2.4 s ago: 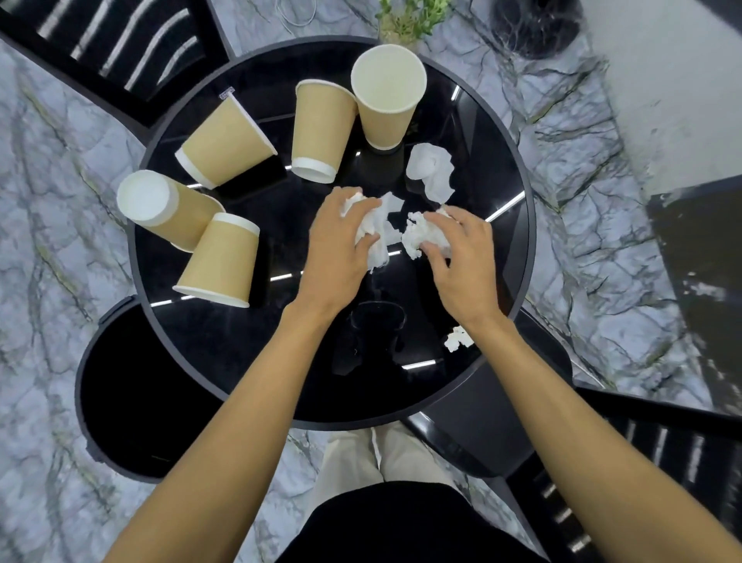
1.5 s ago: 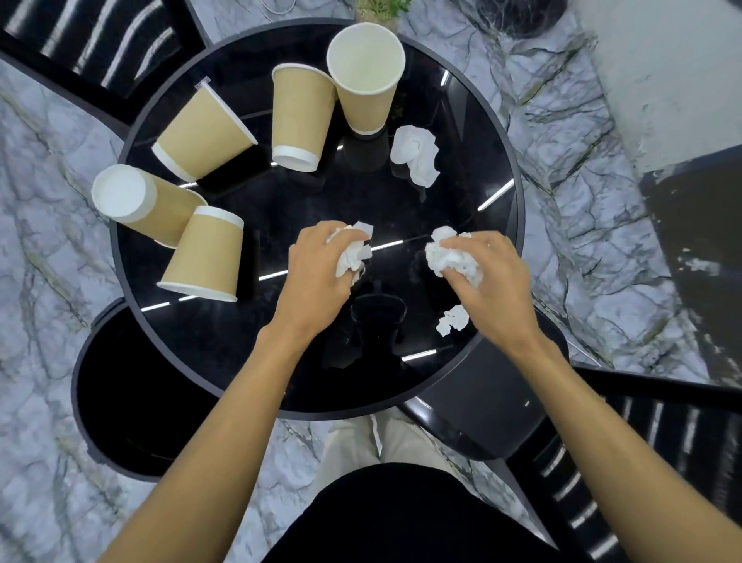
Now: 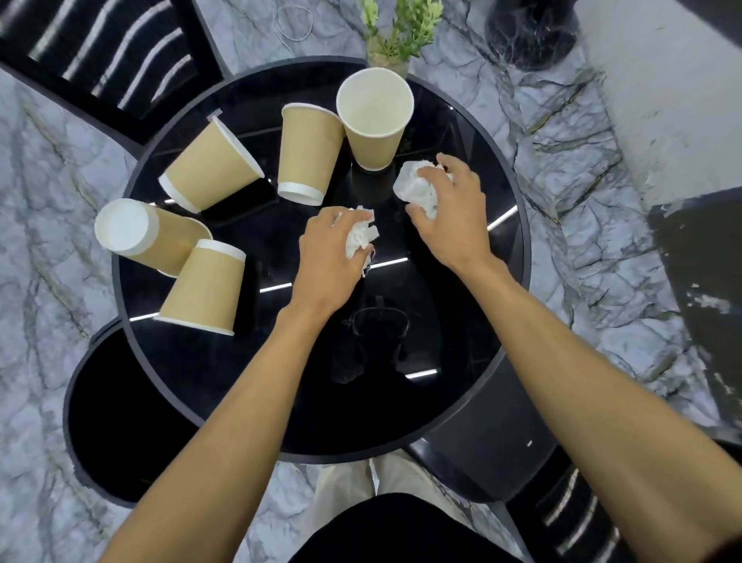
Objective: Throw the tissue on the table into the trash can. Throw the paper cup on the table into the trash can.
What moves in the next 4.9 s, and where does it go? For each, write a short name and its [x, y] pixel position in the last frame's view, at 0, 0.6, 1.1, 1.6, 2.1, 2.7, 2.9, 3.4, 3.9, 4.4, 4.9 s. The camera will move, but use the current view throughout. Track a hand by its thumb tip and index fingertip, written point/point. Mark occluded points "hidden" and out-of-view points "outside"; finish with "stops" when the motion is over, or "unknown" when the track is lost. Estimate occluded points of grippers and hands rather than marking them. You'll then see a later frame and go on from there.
crumpled white tissue: [361, 237] [351, 253] [322, 299] [233, 394] [157, 429] [217, 409] stops
crumpled white tissue wad: [422, 193] [408, 223] [370, 287] [253, 382] [143, 402] [206, 405] stops
left hand: [369, 247]/[370, 216] [361, 263]/[358, 235] [319, 351]/[310, 318] [186, 498]/[161, 472] [50, 546]/[19, 527] [146, 469]/[107, 457] [130, 480]/[108, 468] [61, 512]/[38, 489] [183, 446]/[164, 410] [196, 373]/[164, 338] [231, 316]/[198, 276]
right hand: [410, 206]/[421, 174] [391, 239]/[397, 214] [344, 337]/[346, 303] [200, 485]/[190, 447] [52, 516]/[38, 483] [166, 424]/[152, 393] [164, 433]/[153, 406] [103, 476]/[95, 446] [224, 431]/[217, 398] [287, 373]/[282, 343] [282, 331]/[278, 307]

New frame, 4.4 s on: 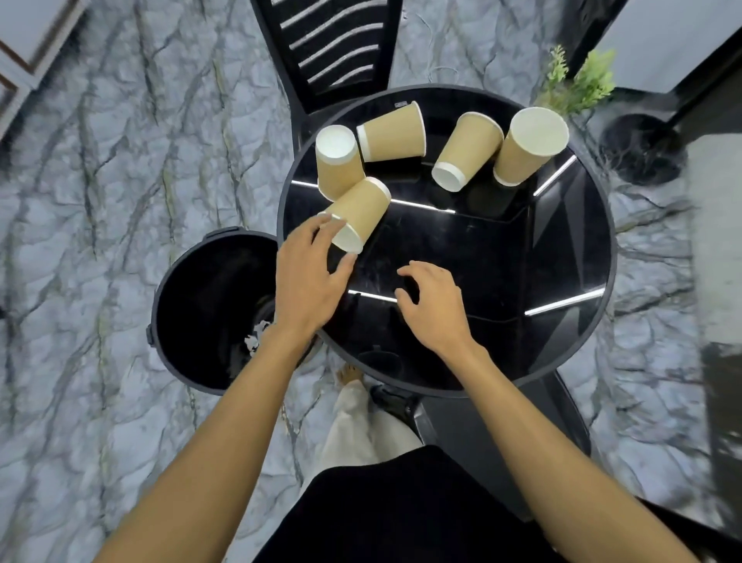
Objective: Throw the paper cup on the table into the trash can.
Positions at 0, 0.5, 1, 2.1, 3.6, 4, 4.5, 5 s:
brown paper cup: [358, 214] [363, 210] [348, 236] [273, 214] [188, 310] [248, 344] stops
brown paper cup: [339, 163] [339, 163] [339, 163] [343, 182] [261, 272] [254, 314] stops
left hand: [352, 251]/[340, 220] [375, 232]/[364, 196] [354, 250]/[350, 215] [270, 209]/[257, 179] [142, 319]/[118, 299] [202, 348]/[189, 335] [169, 335]/[161, 320] [236, 286]/[232, 265]
right hand: [399, 289]/[400, 269] [406, 260]/[407, 243] [401, 236]/[401, 217] [316, 165]/[320, 128] [181, 275]/[171, 238] [222, 314]/[219, 282] [204, 311]/[204, 284] [281, 267]/[284, 235]

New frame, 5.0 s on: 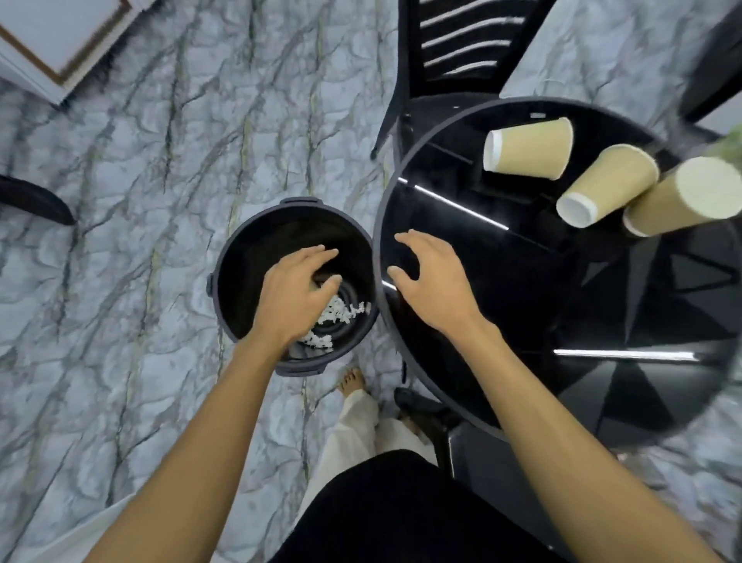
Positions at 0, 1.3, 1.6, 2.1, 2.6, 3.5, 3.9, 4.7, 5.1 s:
brown paper cup: [529, 150] [529, 150] [524, 163] [505, 172] [462, 205] [259, 290] [248, 267] [314, 320] [314, 320]
brown paper cup: [606, 185] [606, 185] [590, 196] [574, 203] [544, 220] [341, 248] [321, 227] [340, 322] [340, 322]
left hand: [338, 274]/[335, 248] [545, 164]/[555, 123] [555, 170]/[566, 120] [538, 175]/[549, 122] [502, 220]/[501, 160] [269, 317]/[230, 270] [239, 272]/[203, 236] [266, 310]/[262, 291] [314, 282]/[312, 257]
right hand: [391, 267]/[399, 233] [583, 198]/[615, 164] [568, 194]/[612, 153] [565, 203]/[600, 166] [533, 231]/[573, 189] [303, 310]/[307, 258] [264, 260]/[271, 217] [301, 290]/[300, 269] [361, 277]/[361, 252]

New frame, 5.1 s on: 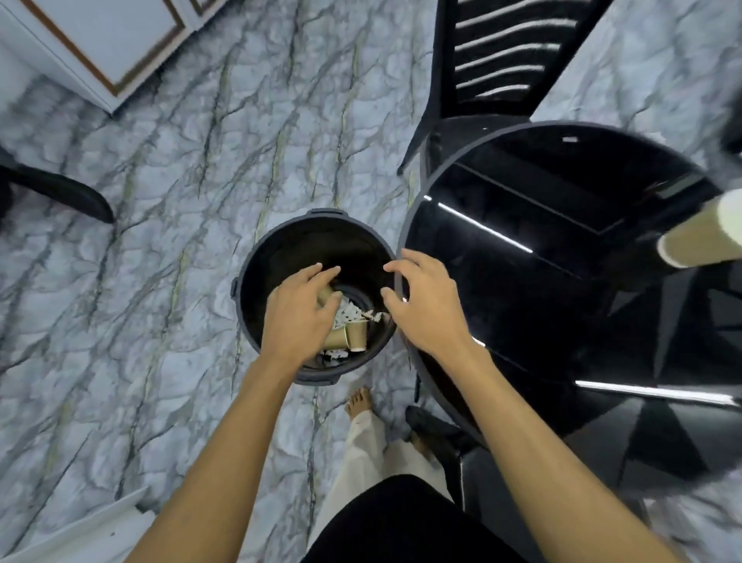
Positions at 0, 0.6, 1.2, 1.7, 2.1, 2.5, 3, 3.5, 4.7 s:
brown paper cup: [705, 232] [705, 232] [705, 232] [729, 234] [724, 238] [721, 248] [639, 242] [396, 221] [313, 264]
left hand: [337, 291]/[336, 265] [553, 279]/[560, 250] [611, 235]/[624, 211] [602, 242]/[616, 216] [600, 241]/[614, 216] [601, 241]/[612, 220] [510, 258]/[520, 234] [310, 269]/[310, 245] [263, 275]/[261, 254]
right hand: [383, 288]/[385, 264] [617, 323]/[627, 301] [731, 254]/outside [710, 220]/outside [701, 218]/outside [692, 233]/[741, 206] [605, 240]/[643, 201] [359, 237]/[376, 190] [315, 255]/[321, 228]

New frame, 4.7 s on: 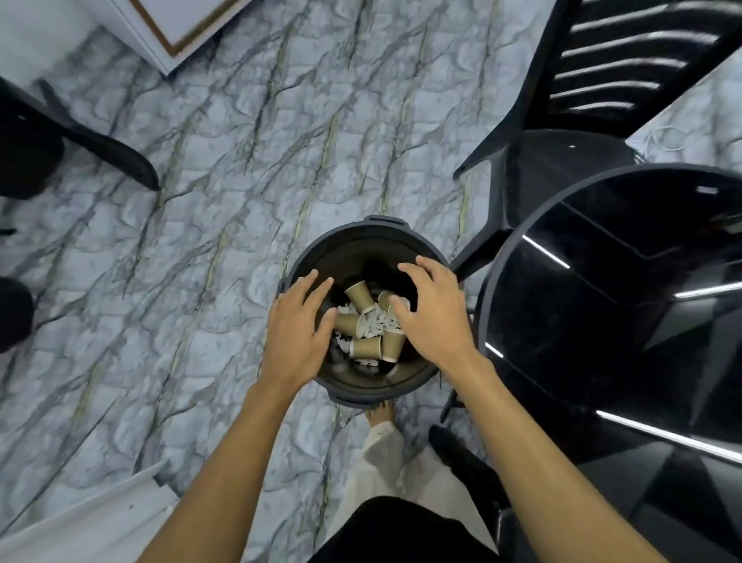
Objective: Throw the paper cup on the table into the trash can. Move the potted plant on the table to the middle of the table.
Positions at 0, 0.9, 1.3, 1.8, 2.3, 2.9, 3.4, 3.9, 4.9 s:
left hand: [332, 306]/[329, 279] [711, 359]/[721, 327] outside outside outside outside [698, 338]/[714, 309] [632, 344]/[650, 316] [632, 344]/[647, 316]
right hand: [393, 294]/[402, 261] outside outside outside outside outside outside outside [730, 376]/outside

